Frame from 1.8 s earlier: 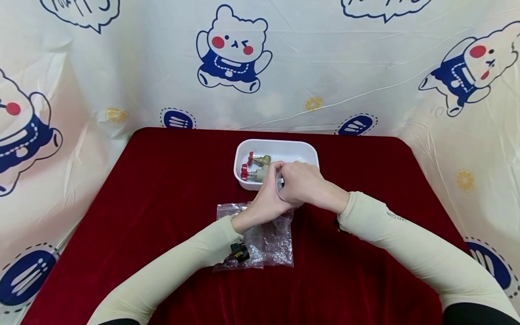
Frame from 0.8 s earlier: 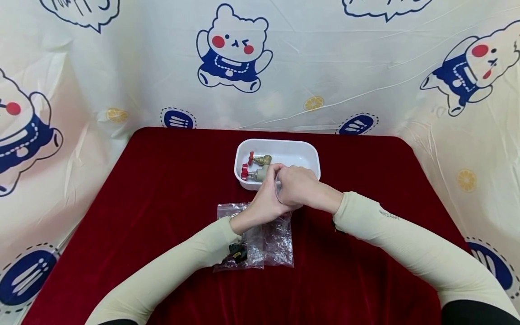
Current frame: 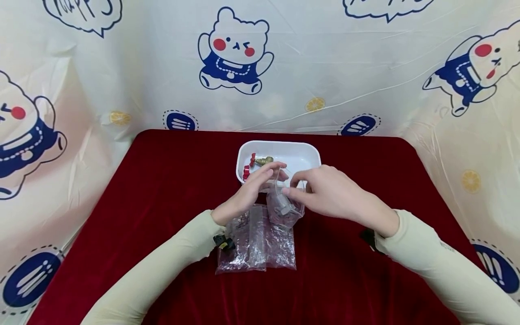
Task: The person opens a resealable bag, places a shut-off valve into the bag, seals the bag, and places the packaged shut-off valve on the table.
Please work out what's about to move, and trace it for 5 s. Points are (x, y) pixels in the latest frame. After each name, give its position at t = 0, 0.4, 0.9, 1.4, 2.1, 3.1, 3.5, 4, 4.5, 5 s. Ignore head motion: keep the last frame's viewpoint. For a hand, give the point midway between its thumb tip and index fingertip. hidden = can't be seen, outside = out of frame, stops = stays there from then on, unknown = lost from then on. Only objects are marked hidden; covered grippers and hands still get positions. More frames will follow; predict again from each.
silver shut-off valve with red handwheel: (284, 206) (284, 203) (285, 207) (299, 210) (292, 208) stops
clear resealable plastic bag: (285, 201) (286, 200) (288, 199) (298, 203) (293, 204) (293, 205) (291, 208) stops
clear resealable plastic bag: (274, 238) (274, 238) (276, 242) (278, 254) stops
left hand: (273, 168) (275, 174) (270, 174) (271, 185) (265, 185) stops
right hand: (279, 194) (291, 215) (300, 205) (320, 197) (315, 194) (288, 182) (272, 186) (270, 185) (275, 186) (280, 188)

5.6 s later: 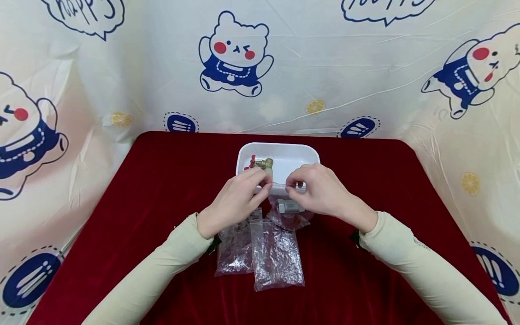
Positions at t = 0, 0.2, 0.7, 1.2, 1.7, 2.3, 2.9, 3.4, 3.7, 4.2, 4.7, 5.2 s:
right hand: (282, 189) (283, 190) (286, 190) (288, 189) (293, 189) (296, 190) (299, 191) (307, 192) (308, 191) (317, 191) (312, 191) (310, 191)

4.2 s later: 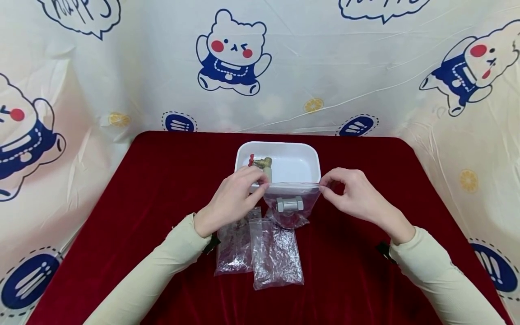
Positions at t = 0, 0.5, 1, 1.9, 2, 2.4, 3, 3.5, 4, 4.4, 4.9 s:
right hand: (315, 189) (310, 190) (309, 190) (301, 190) (300, 190) (300, 190) (304, 190) (308, 190) (312, 189) (311, 189) (291, 191)

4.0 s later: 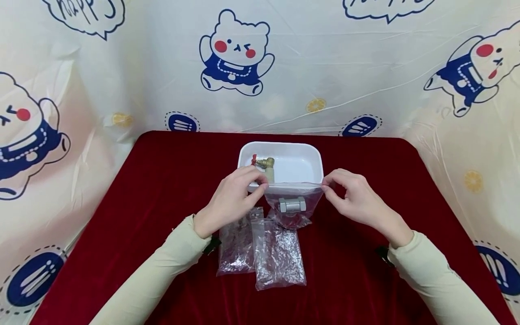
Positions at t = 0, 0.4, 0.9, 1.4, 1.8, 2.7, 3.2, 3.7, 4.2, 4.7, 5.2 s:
silver shut-off valve with red handwheel: (292, 208) (293, 208) (292, 208) (292, 208) (292, 209) (293, 210) (299, 209) (302, 209) (297, 213) (308, 215) (307, 215)
clear resealable plastic bag: (293, 204) (294, 204) (293, 205) (292, 206) (292, 207) (293, 209) (300, 209) (306, 210) (303, 214) stops
left hand: (260, 186) (260, 186) (263, 187) (260, 187) (260, 188) (255, 186) (255, 187) (265, 196) (277, 218) (279, 211) (290, 221)
right hand: (315, 189) (313, 190) (294, 192) (293, 191) (293, 192) (296, 195) (304, 194) (308, 195) (303, 197) (306, 198) (302, 200)

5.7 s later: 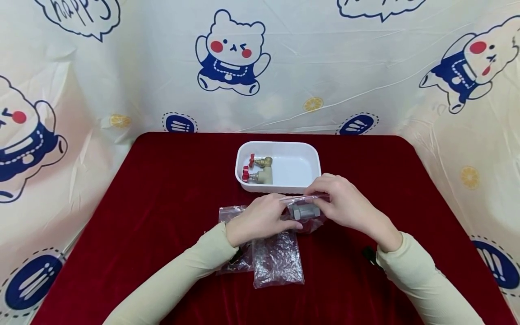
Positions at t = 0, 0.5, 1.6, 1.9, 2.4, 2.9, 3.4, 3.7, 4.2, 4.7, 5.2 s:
silver shut-off valve with red handwheel: (306, 213) (306, 212) (305, 210) (304, 209) (307, 209) (317, 206) (329, 199) (338, 194) (350, 189) (360, 181) (368, 174)
clear resealable plastic bag: (306, 213) (305, 212) (305, 208) (306, 206) (307, 206) (318, 202) (330, 196) (339, 192) (350, 185) (360, 177) (369, 170)
left hand: (297, 213) (295, 214) (280, 213) (277, 210) (271, 208) (266, 204) (262, 204) stops
right hand: (299, 199) (299, 198) (300, 196) (301, 195) (304, 195) (317, 191) (332, 184) (340, 180) (354, 171) (366, 160) (376, 153)

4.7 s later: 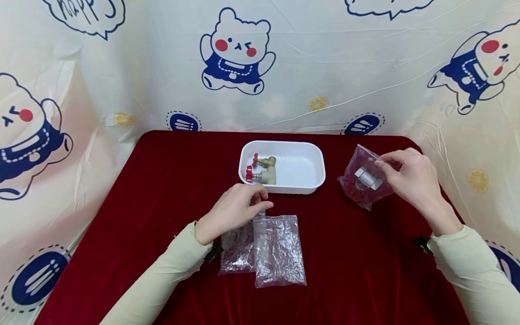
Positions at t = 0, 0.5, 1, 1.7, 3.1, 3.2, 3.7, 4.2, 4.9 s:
silver shut-off valve with red handwheel: (366, 182) (374, 176) (381, 172) (382, 172) hidden hidden (382, 172) stops
clear resealable plastic bag: (366, 179) (375, 172) (383, 168) (385, 167) (392, 164) stops
left hand: (263, 204) (262, 204) (261, 203) (260, 204) (255, 203) (255, 203) (256, 214) (257, 219) (258, 223)
right hand: (372, 161) (382, 154) (390, 151) (393, 152) (359, 163) (353, 166) (329, 181) (307, 191) (287, 206)

